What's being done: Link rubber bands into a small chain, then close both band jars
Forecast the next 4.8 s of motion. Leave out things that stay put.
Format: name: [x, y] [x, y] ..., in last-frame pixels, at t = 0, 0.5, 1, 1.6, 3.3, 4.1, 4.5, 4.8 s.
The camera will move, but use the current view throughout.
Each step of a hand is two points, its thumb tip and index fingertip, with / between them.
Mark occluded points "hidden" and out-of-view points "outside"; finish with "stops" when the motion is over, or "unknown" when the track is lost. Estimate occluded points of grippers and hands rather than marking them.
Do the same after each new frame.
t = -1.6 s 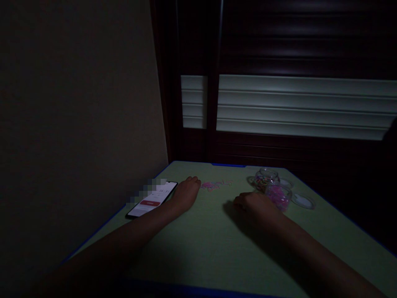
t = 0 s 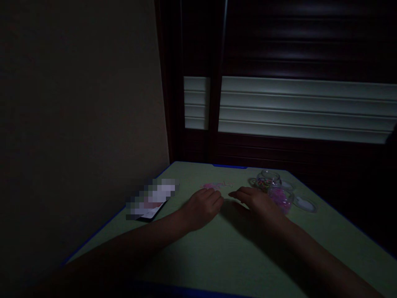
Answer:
left hand: [219, 204]/[219, 204] [222, 207]/[219, 209] [223, 208]/[220, 209] [222, 208]/[220, 209] [210, 193]/[209, 195] stops
right hand: [235, 203]/[230, 201] [238, 207]/[234, 211] [238, 207]/[237, 213] [238, 207]/[237, 214] unknown

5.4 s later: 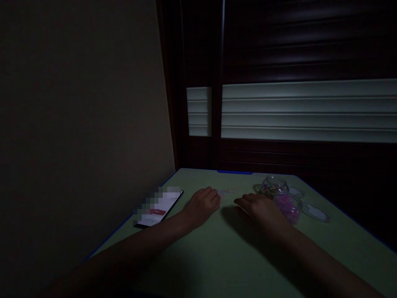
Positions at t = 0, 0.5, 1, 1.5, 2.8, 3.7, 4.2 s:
small pink rubber band: hidden [225, 205] [227, 205] [227, 205] [281, 185] hidden hidden
left hand: [219, 200]/[217, 203] [222, 206]/[219, 208] [222, 206]/[220, 209] [223, 208]/[220, 210] [214, 196]/[214, 199] stops
right hand: [241, 208]/[237, 208] [233, 213]/[229, 213] [236, 212]/[234, 215] [234, 212]/[232, 213] [290, 184]/[282, 188] [292, 191]/[283, 190] [242, 209]/[239, 210]

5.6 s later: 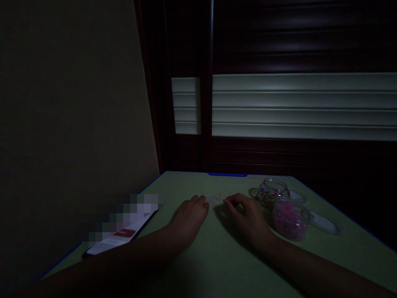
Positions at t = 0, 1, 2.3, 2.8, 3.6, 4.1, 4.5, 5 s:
small pink rubber band: [218, 201] [217, 208] [219, 214] [238, 214] [293, 196] [296, 197] [293, 194] hidden
left hand: [198, 212]/[205, 210] [211, 212]/[213, 212] [213, 215]/[213, 217] [213, 214]/[212, 217] stops
right hand: [226, 202]/[223, 206] [224, 211]/[222, 209] [230, 224]/[224, 221] [249, 221]/[241, 220] [300, 193]/[294, 198] [306, 194]/[303, 204] [302, 193]/[297, 199] [276, 209]/[270, 211]

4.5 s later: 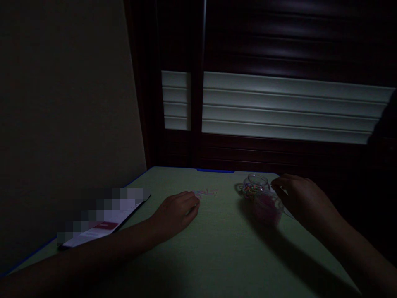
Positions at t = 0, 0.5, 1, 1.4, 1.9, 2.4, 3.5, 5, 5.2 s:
small pink rubber band: hidden hidden hidden hidden hidden hidden hidden [217, 220] [230, 207]
left hand: [196, 206]/[197, 209] [196, 205]/[197, 209] [192, 201]/[195, 203] [188, 193]/[190, 196] [189, 199]/[190, 202] [189, 198]/[189, 202] [198, 201]/[201, 200] [205, 229]/[212, 223] [205, 227]/[210, 222]
right hand: [278, 186]/[274, 192] [255, 200]/[249, 202] [230, 225]/[229, 229] [231, 228]/[230, 232] [234, 228]/[228, 230] [233, 229]/[228, 232] [235, 223]/[228, 222] [234, 230]/[224, 225] [245, 214]/[236, 212]

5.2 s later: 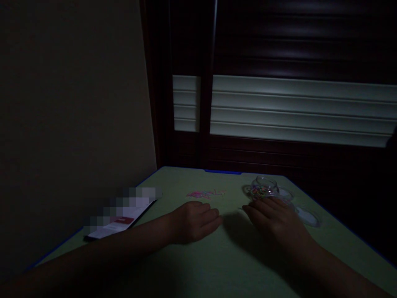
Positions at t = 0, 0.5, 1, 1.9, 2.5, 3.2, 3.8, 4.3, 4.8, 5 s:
small pink rubber band: [239, 208] [283, 194] [282, 194] hidden hidden hidden hidden hidden hidden hidden
left hand: [215, 225]/[220, 221] [214, 223]/[220, 219] [212, 214]/[218, 212] [200, 195]/[202, 198] [184, 199]/[192, 196] [187, 198]/[191, 199] [199, 198]/[200, 199] [210, 218]/[216, 215] [214, 226]/[216, 224] [214, 226]/[216, 223]
right hand: [255, 215]/[246, 213] [297, 199]/[289, 203] [296, 199]/[287, 201] [243, 224]/[241, 229] [244, 225]/[242, 230] [244, 225]/[240, 227] [245, 223]/[242, 227] [242, 226]/[233, 221] [231, 232]/[223, 224] [229, 229]/[225, 223]

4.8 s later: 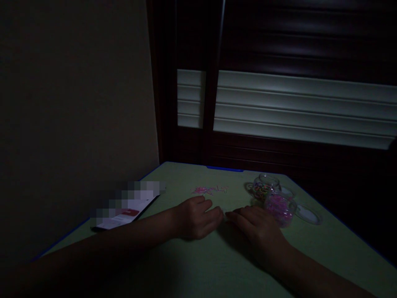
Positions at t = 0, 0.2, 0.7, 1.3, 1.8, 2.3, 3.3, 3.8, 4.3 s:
small pink rubber band: [225, 216] [226, 216] [225, 216] [253, 198] [279, 189] hidden hidden hidden hidden
left hand: [218, 220]/[219, 218] [218, 221]/[219, 218] [218, 221]/[219, 218] [215, 218]/[217, 215] [214, 214]/[217, 212] [214, 212]/[217, 211] [213, 211]/[215, 210] [214, 210]/[214, 210] [212, 206]/[210, 207]
right hand: [234, 226]/[227, 219] [232, 223]/[228, 218] [234, 224]/[229, 223] [261, 206]/[253, 203] [289, 191]/[287, 198] [305, 195]/[298, 199] [301, 197]/[297, 203] [277, 197]/[270, 194] [252, 221]/[248, 222]

